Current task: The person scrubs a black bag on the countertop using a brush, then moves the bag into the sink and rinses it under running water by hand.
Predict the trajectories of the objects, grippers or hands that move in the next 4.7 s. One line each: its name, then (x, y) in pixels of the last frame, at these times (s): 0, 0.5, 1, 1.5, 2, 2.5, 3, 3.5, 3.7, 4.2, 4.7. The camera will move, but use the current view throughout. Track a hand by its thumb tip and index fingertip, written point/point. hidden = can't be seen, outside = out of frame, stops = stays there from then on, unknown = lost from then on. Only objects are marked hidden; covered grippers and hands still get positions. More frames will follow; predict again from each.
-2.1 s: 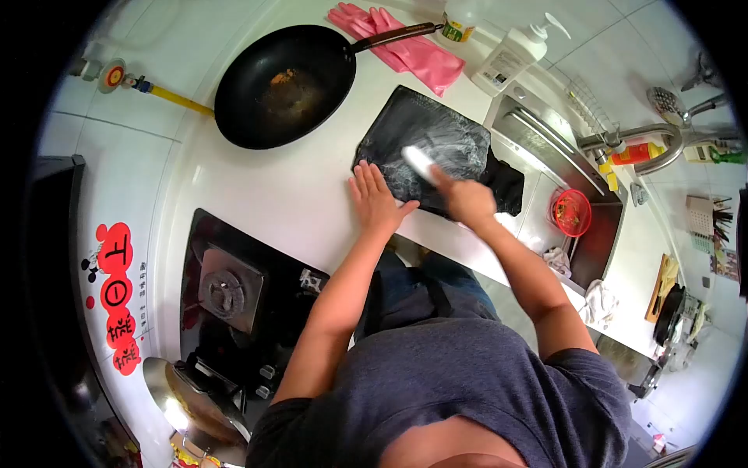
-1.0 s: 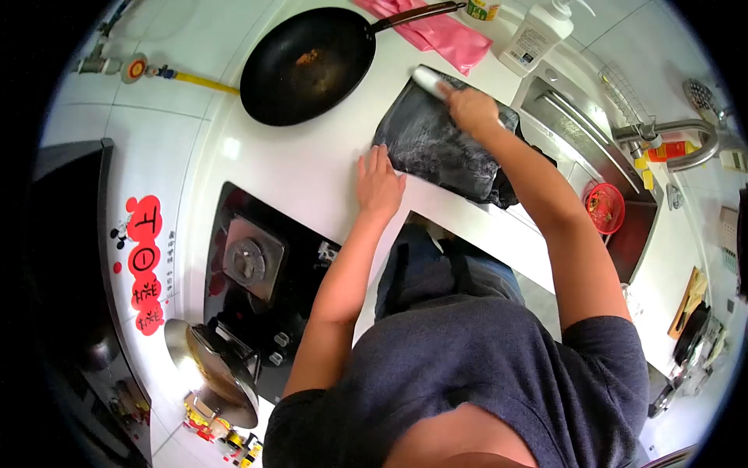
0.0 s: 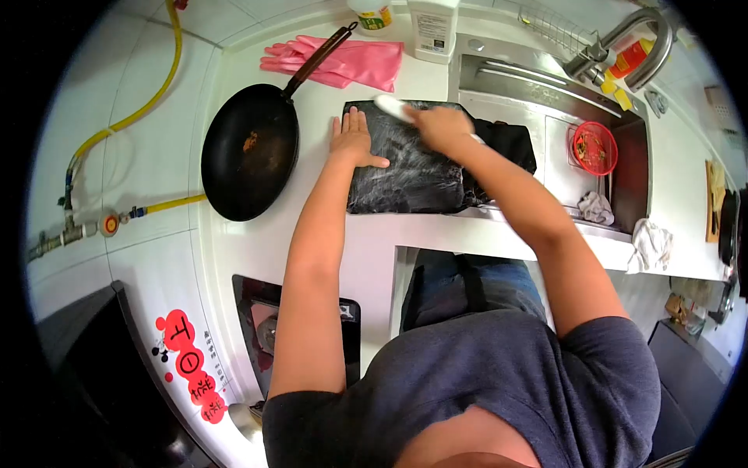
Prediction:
black fabric bag: (421, 161) (426, 158) (424, 160) (421, 160) (509, 130) (566, 109) (581, 147) (450, 167) (421, 182) (416, 185) (460, 158)
white scrub brush: (406, 113) (436, 110) (476, 115) (447, 99) (602, 109) (656, 123) (703, 143) (505, 70) (446, 68) (432, 128) (507, 96)
left hand: (385, 165)/(359, 111) (384, 166)/(356, 108) (384, 164)/(356, 110) (408, 200)/(393, 195) (407, 163)/(400, 168) (547, 112)/(491, 70) (518, 120)/(516, 127) (397, 194)/(407, 195) (370, 207)/(380, 199) (370, 197)/(387, 178) (420, 163)/(425, 142)
right hand: (426, 122)/(409, 108) (457, 123)/(439, 105) (490, 129)/(482, 115) (444, 121)/(457, 105) (554, 41)/(540, 35) unknown

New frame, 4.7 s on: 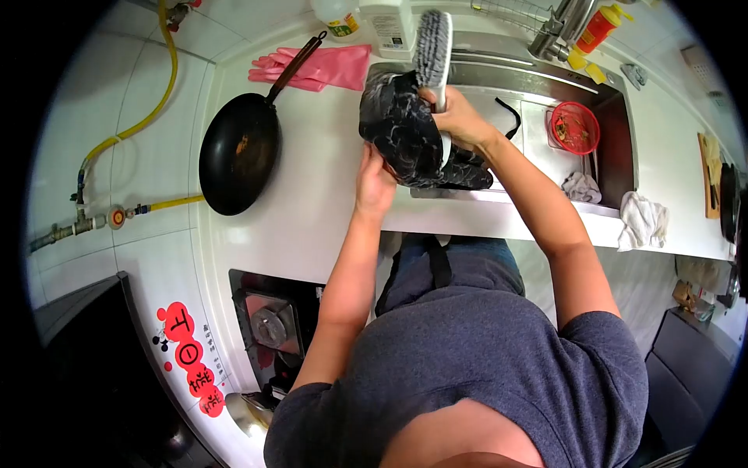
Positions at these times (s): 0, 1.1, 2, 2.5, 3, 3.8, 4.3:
black fabric bag: (407, 135) (440, 158) hidden hidden (413, 130) (355, 143) (368, 168)
white scrub brush: (436, 70) (427, 95) hidden hidden hidden (411, 134) (382, 161)
left hand: (375, 145)/(380, 126) (407, 189)/(395, 191) unknown
right hand: (414, 124)/(426, 108) (427, 116)/(438, 120) unknown

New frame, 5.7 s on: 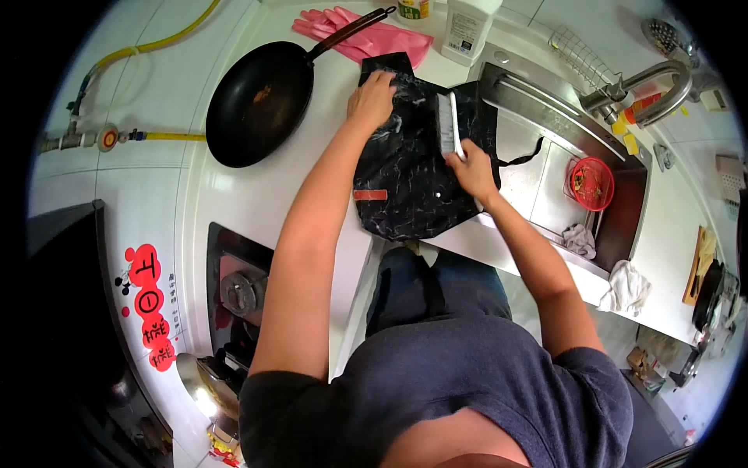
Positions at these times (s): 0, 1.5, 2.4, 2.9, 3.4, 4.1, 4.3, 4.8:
white scrub brush: (451, 135) (407, 163) (383, 191) (386, 166) (437, 98) (449, 84) (422, 74) (432, 70)
left hand: (394, 89)/(393, 78) (396, 221)/(343, 190) (398, 222)/(337, 192) (396, 221)/(337, 190) (393, 228)/(385, 173) (379, 133)/(368, 73) (377, 130)/(361, 70) (377, 129)/(360, 68)
right hand: (446, 156)/(458, 154) (419, 175)/(408, 162) (395, 202)/(389, 190) (404, 175)/(410, 174) (446, 110)/(450, 116) (456, 96)/(446, 81) (431, 82)/(425, 77) (444, 82)/(432, 67)

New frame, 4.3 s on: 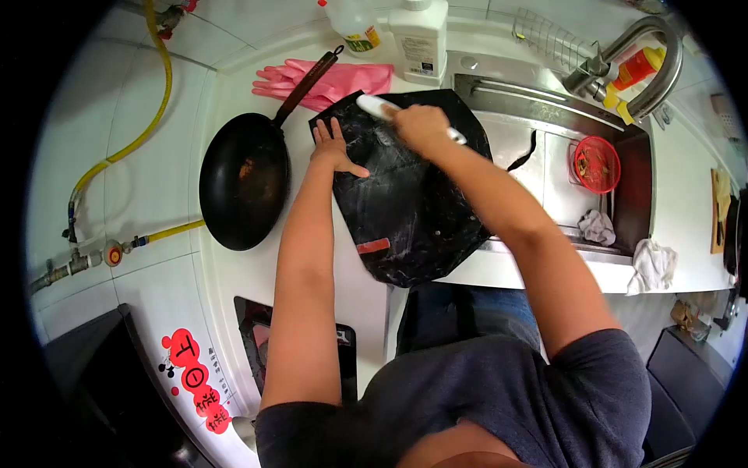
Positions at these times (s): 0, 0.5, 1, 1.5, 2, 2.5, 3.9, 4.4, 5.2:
white scrub brush: (390, 112) (399, 104) (415, 102) (424, 111) (450, 122) (399, 134) (413, 145) (418, 228) (416, 200)
left hand: (364, 180)/(331, 121) (363, 179)/(330, 120) (363, 179)/(330, 119) (363, 177)/(326, 123) (358, 172)/(330, 150) (383, 218)/(359, 199) (364, 226)/(336, 212) (350, 227)/(332, 216) (351, 231)/(336, 217)
right hand: (401, 119)/(395, 113) (415, 114)/(399, 100) (433, 111)/(419, 100) (437, 124)/(427, 110) (468, 139)/(451, 116) (418, 146)/(417, 142) (429, 160)/(431, 158) (439, 243)/(437, 232) (439, 210)/(413, 195)

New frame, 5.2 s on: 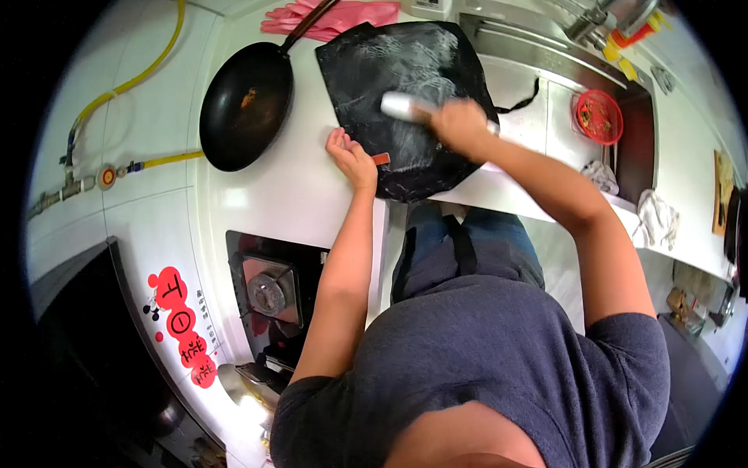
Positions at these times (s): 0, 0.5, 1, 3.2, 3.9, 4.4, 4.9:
black fabric bag: (407, 108) (403, 106) (406, 108) (453, 88) (407, 112) stops
white scrub brush: (418, 111) (386, 167) (426, 83) hidden (415, 55) (400, 118) (389, 155)
left hand: (351, 143)/(336, 130) (391, 205)/(392, 193) (422, 196)/(411, 183) (360, 188)/(358, 186) (384, 183)/(385, 179) stops
right hand: (441, 121)/(416, 107) (406, 168)/(401, 163) (450, 94)/(451, 93) outside (434, 76)/(424, 71) (431, 124)/(439, 122) (411, 142)/(398, 136)

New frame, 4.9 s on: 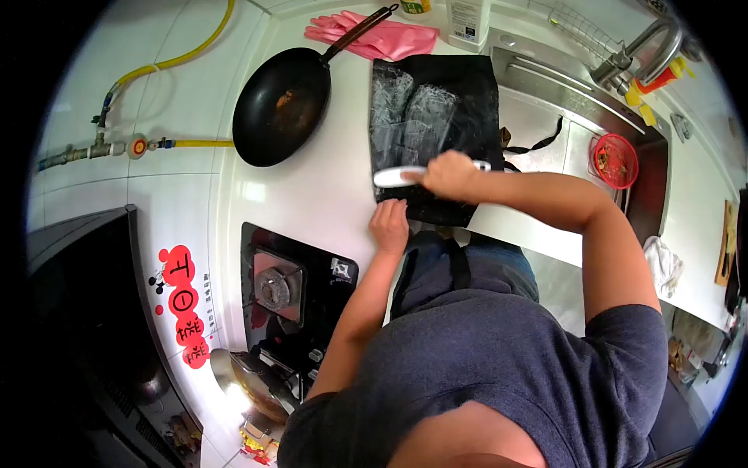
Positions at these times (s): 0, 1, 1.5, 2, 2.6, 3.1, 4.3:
white scrub brush: (411, 175) (473, 98) (449, 88) (435, 84) (395, 74) (392, 70) (492, 75)
left hand: (405, 205)/(404, 203) (405, 206)/(405, 204) (395, 179)/(397, 171) (403, 118)/(390, 102) (410, 100)/(377, 73) (418, 102)/(375, 73) (416, 104)/(374, 77)
right hand: (434, 166)/(422, 159) (487, 120)/(482, 116) (452, 106)/(448, 100) (450, 98)/(437, 83) (411, 87)/(407, 75) (409, 77)/(407, 70) (502, 91)/(489, 73)

